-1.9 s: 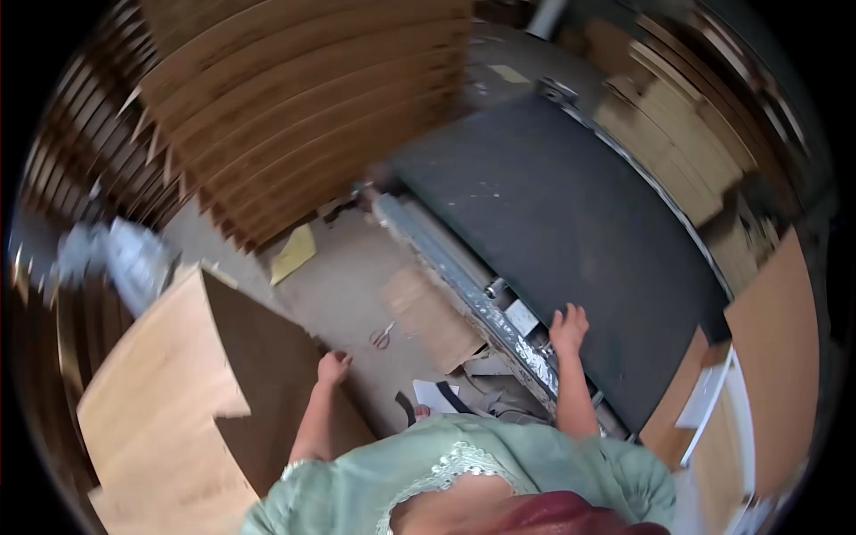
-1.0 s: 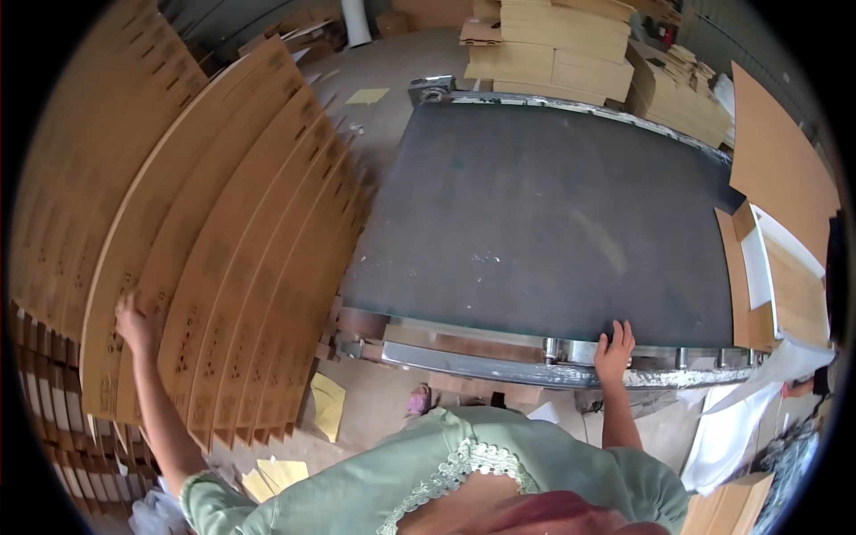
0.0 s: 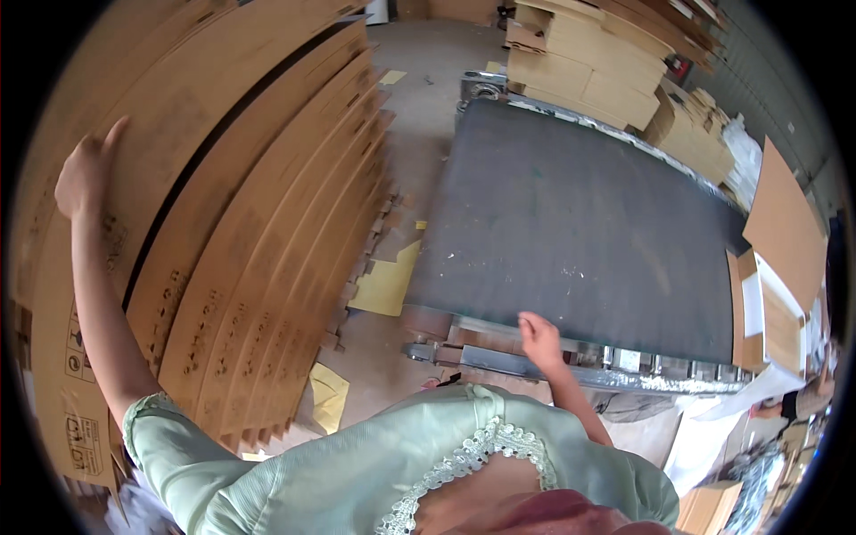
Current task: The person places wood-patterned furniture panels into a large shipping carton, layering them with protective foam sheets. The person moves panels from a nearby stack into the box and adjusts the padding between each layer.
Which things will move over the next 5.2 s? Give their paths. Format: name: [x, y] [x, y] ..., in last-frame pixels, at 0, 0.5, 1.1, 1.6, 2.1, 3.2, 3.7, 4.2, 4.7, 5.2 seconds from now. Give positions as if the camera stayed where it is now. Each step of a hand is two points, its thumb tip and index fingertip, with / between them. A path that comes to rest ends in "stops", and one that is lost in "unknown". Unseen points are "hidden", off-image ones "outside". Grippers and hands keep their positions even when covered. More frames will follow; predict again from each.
large cardboard carton with white lining: [147, 140] [289, 329] [610, 277] [685, 311] [663, 303] [740, 343] [746, 366] [712, 318] [706, 313] [739, 316]
left hand: [124, 123]/[97, 161] [149, 407]/[129, 464] [656, 367]/[658, 374] [625, 317]/[619, 302] [500, 313]/[477, 295] [592, 331]/[596, 297] [635, 274]/[637, 259] [688, 101]/[697, 80] [633, 188]/[628, 175] [593, 324]/[596, 323]
right hand: [523, 321]/[522, 316] [357, 257]/[337, 264] [606, 245]/[586, 229] [655, 294]/[646, 277] [657, 447]/[656, 439] [739, 400]/[731, 392] [770, 379]/[768, 366] [709, 379]/[718, 382] [707, 373]/[722, 377] [712, 370]/[710, 385]

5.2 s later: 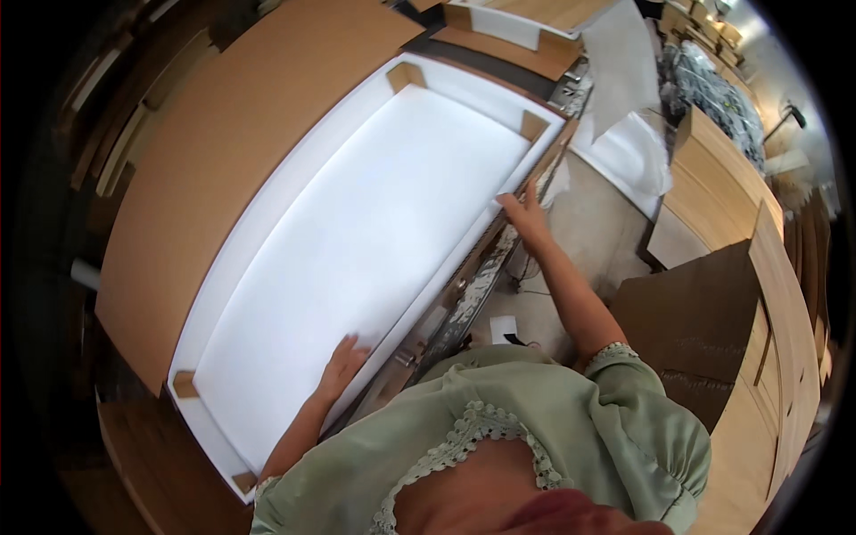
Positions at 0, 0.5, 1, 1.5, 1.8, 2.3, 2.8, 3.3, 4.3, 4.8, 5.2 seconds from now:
large cardboard carton with white lining: [348, 254] [343, 248] [354, 184] stops
thin wood panel with two round holes: [789, 334] [789, 334] [789, 334] [792, 355] [768, 380] [749, 358] [549, 237] [329, 256] [348, 200] stops
left hand: [360, 360]/[363, 350] [350, 355]/[351, 348] [421, 305]/[425, 295] [566, 284]/[569, 282] [667, 261]/[664, 292] [706, 326]/[714, 318] [297, 259]/[312, 244] [222, 415]/[235, 426] [346, 259]/[329, 240] [354, 245]/[338, 228] [515, 363]/[520, 345]
right hand: [500, 197]/[531, 185] [470, 192]/[498, 182] [721, 228]/[746, 215] [750, 291]/[752, 290] [693, 370]/[707, 352] [760, 455]/[746, 455] [779, 318]/[772, 300] [392, 198]/[387, 199] [684, 413]/[691, 409] outside outside

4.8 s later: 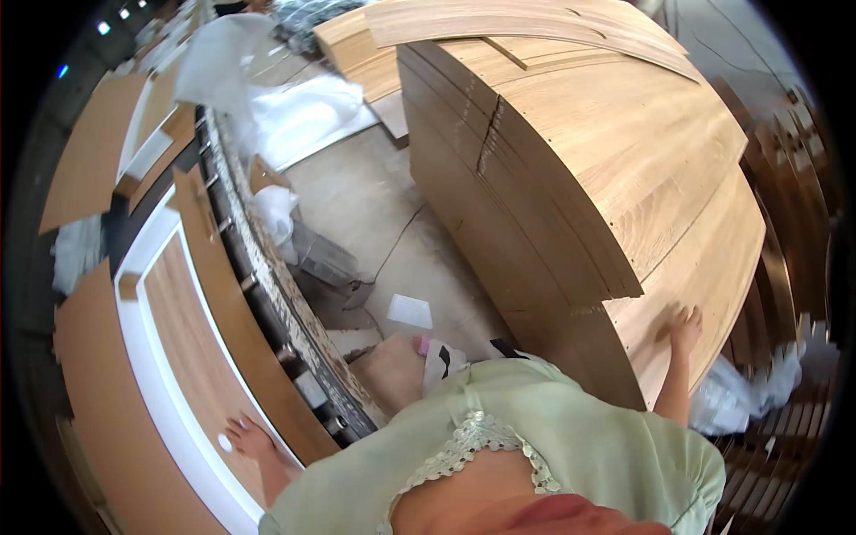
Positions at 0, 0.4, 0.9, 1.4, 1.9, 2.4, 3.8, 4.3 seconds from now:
wide grooved wood panel: [700, 281] [696, 300] [712, 325] [716, 332] [739, 348] [647, 293] [300, 299] [279, 424]
left hand: [242, 416]/[227, 420] [329, 351]/[317, 339] [620, 358]/[617, 335] [635, 346]/[621, 339] [719, 248]/[684, 223] [648, 193]/[574, 162] [168, 477]/[191, 481] outside
right hand: [685, 309]/[696, 306] [656, 328]/[669, 312] [696, 387]/[706, 387] [705, 398]/[693, 394] [745, 408]/[737, 393] [736, 335]/[732, 316] [431, 167]/[398, 150] [212, 364]/[206, 364]

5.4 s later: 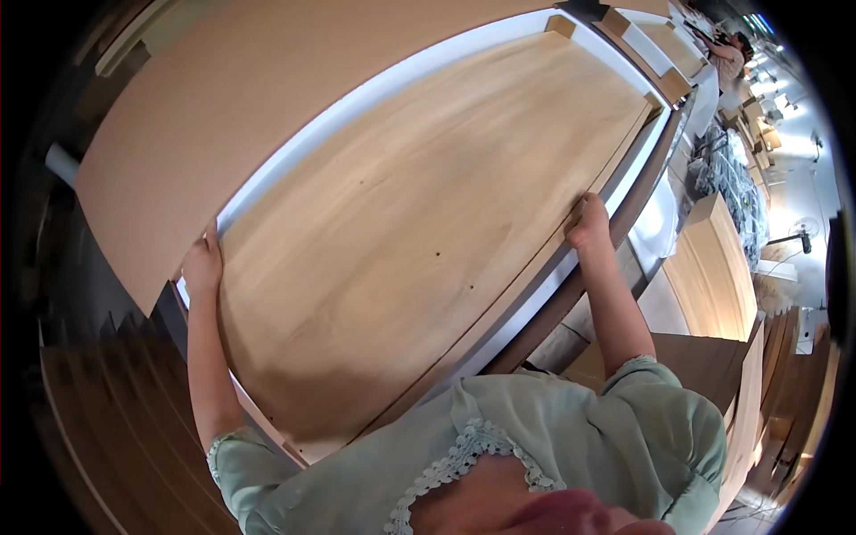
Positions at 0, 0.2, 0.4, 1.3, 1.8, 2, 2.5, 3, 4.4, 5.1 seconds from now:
large cardboard carton with white lining: [408, 214] [408, 214] [408, 214] [432, 241] [511, 159] [512, 159] [518, 137] [527, 108] [552, 81] [685, 96]
wide grooved wood panel: [415, 221] [450, 226] [434, 202] [434, 158] [434, 158] [441, 144] [453, 124] [450, 98] [509, 77] [610, 87]
left hand: [210, 225]/[204, 238] [233, 213]/[229, 232] [263, 224]/[254, 227] [356, 419]/[313, 395] [371, 380]/[351, 354] [444, 285]/[427, 252] [483, 247]/[475, 217] [509, 210]/[515, 183] [518, 177]/[513, 161] [706, 188]/[706, 185]
right hand: [580, 189]/[564, 185] [584, 191]/[574, 192] [585, 181]/[570, 187] [414, 351]/[369, 360] [477, 272]/[467, 251] [549, 279]/[545, 259] [577, 389]/[578, 386] [625, 338]/[623, 337] [659, 256]/[655, 257] [682, 276]/[678, 278]

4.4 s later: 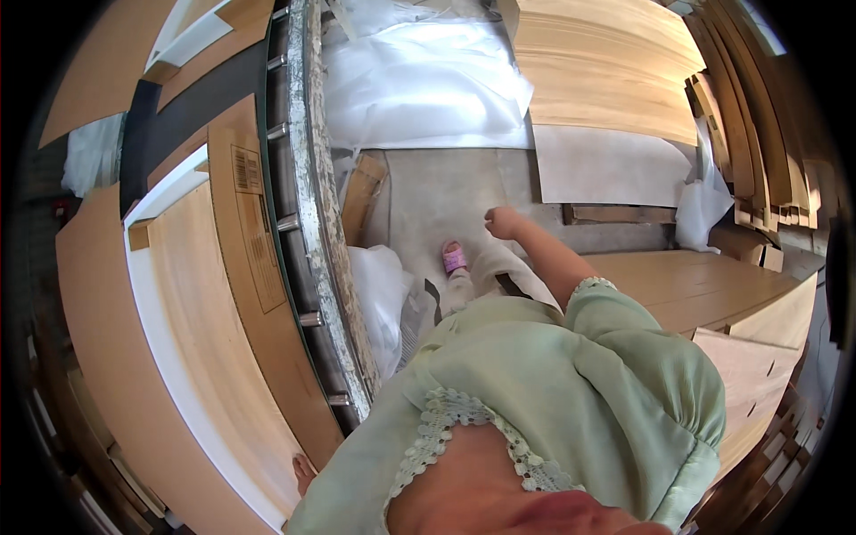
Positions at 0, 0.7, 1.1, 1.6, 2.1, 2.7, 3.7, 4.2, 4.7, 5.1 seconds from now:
large cardboard carton with white lining: [214, 348] [236, 338] stops
wide grooved wood panel: [214, 348] [232, 377] stops
white translucent foam sheet: [428, 87] [428, 87] [428, 87] [428, 87] [440, 88] [445, 65] [406, 111] [347, 232] [278, 373] [284, 330]
left hand: [304, 462]/[292, 452] [410, 151]/[405, 145] [466, 98]/[460, 103] [476, 72]/[471, 72] [504, 94]/[494, 95] [429, 40]/[428, 44] [413, 295]/[391, 278] [400, 471]/[407, 464] outside [272, 506]/[284, 514]
right hand: [489, 227]/[490, 223] [554, 166]/[553, 167] [588, 142]/[588, 144] [530, 135]/[531, 142] [503, 117]/[503, 123] [477, 86]/[473, 90] outside outside [39, 238]/[28, 252] [155, 273]/[151, 255]

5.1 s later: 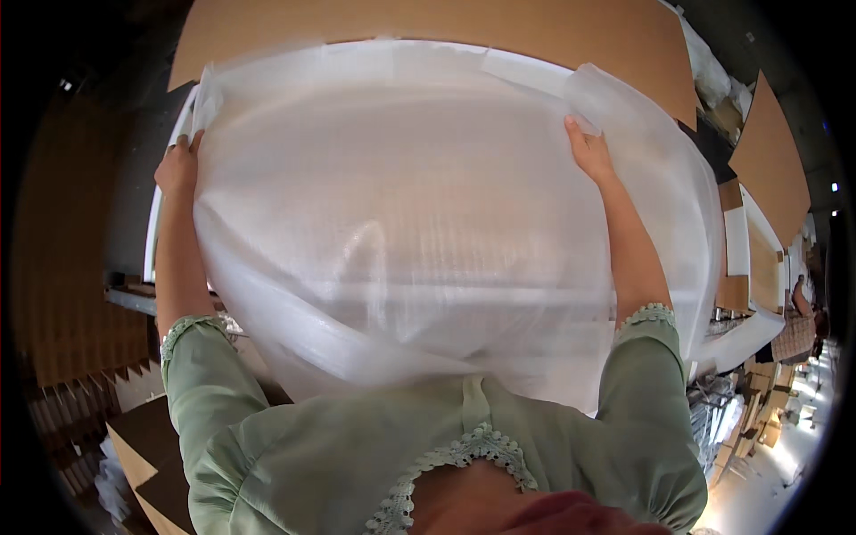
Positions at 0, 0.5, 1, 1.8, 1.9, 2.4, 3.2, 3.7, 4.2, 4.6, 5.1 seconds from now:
large cardboard carton with white lining: [421, 167] [421, 167] [421, 167] [469, 198] [495, 193] [552, 200] [552, 200] [552, 200] hidden hidden hidden
white translucent foam sheet: [421, 221] [424, 228] [459, 249] [460, 256] [485, 250] [517, 252] [580, 245] [580, 245] hidden hidden hidden
white translucent foam sheet: [613, 407] [613, 407] [613, 407] [613, 407] [613, 407] [613, 407] [613, 407] [613, 407] [562, 380] [561, 393] [554, 404]
left hand: [200, 135]/[184, 144] [238, 142]/[219, 143] [257, 262]/[246, 252] [163, 306]/[157, 307] [161, 306]/[155, 303] [489, 245]/[512, 226] [544, 209]/[545, 196] [586, 473]/[588, 473] [540, 423]/[542, 423] [562, 426]/[560, 421] [572, 434]/[570, 426]
right hand: [570, 125]/[581, 120] [606, 192]/[621, 179] [691, 284]/[699, 279] [703, 278]/[713, 272] [699, 276]/[713, 264] [658, 260]/[663, 254] [526, 478]/[523, 479] [534, 480]/[532, 482] [544, 415]/[538, 406] [514, 451]/[510, 444] [519, 448]/[515, 440]

